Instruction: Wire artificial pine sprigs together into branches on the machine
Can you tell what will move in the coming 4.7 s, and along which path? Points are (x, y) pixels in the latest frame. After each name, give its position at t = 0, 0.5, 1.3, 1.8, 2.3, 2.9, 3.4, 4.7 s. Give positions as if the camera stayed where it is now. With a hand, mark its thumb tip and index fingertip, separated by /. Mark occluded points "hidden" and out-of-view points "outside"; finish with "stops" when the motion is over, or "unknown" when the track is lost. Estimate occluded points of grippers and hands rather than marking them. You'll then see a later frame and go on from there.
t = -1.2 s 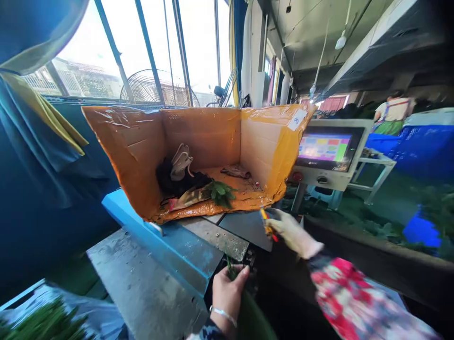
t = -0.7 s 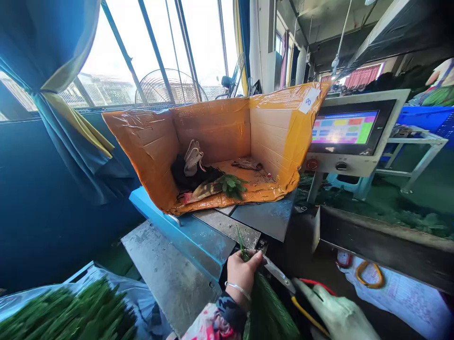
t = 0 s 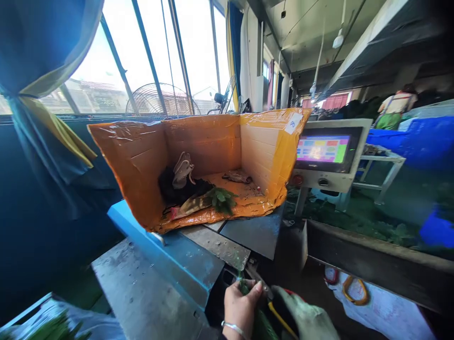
red and yellow handled scissors: (270, 297) (266, 285) (256, 237) (256, 237) hidden hidden hidden hidden
bunch of artificial pine sprigs: (258, 315) outside outside outside hidden hidden hidden hidden
right hand: (288, 326)/(273, 291) (294, 316)/(284, 292) outside outside outside outside outside outside

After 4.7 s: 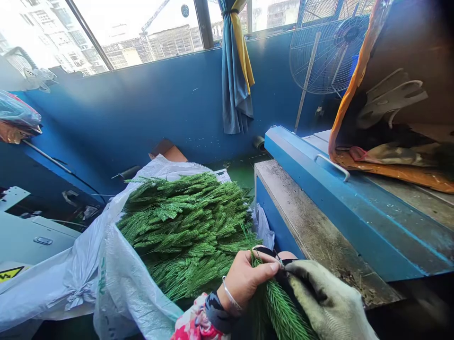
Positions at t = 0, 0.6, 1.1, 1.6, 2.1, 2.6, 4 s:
bunch of artificial pine sprigs: (278, 304) (277, 306) (280, 306) (281, 304) (282, 306) (285, 304) (289, 302)
left hand: (283, 267)/(281, 268) (278, 271)/(274, 269) (279, 267)/(273, 273) (281, 269)/(274, 269) (283, 270)/(277, 271) (285, 269)/(278, 270) (301, 273)/(287, 266)
right hand: (293, 279)/(289, 276) (285, 275)/(281, 258) (286, 273)/(276, 260) (292, 273)/(284, 265) (296, 274)/(294, 265) (291, 269)/(286, 266) (306, 252)/(305, 247)

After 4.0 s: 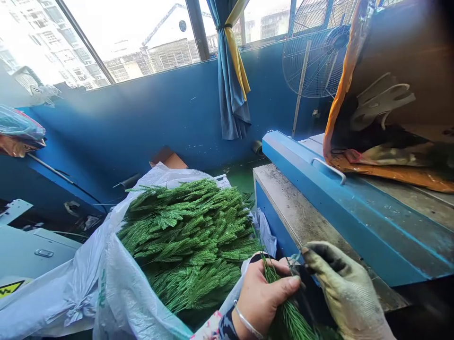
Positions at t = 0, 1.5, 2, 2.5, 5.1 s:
bunch of artificial pine sprigs: (288, 312) (292, 309) (275, 262) (301, 315) (294, 323)
left hand: (299, 281)/(286, 274) (307, 282)/(292, 278) (293, 219)/(287, 222) (334, 291)/(338, 301) (318, 286)/(326, 292)
right hand: (303, 259)/(303, 254) (314, 251)/(306, 235) (295, 217)/(297, 226) (356, 285)/(351, 293) (359, 308)/(340, 288)

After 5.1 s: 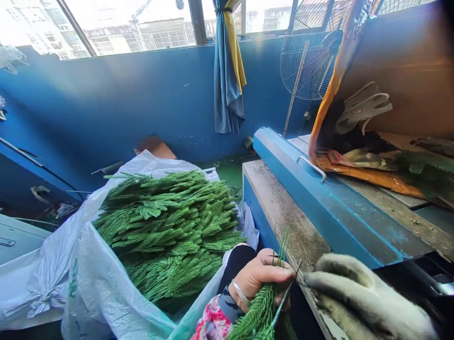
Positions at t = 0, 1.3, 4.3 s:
left hand: (288, 274)/(295, 279) (280, 274)/(279, 272) (286, 273)/(286, 251)
right hand: (321, 293)/(307, 276) (287, 279)/(282, 269) (295, 272)/(298, 234)

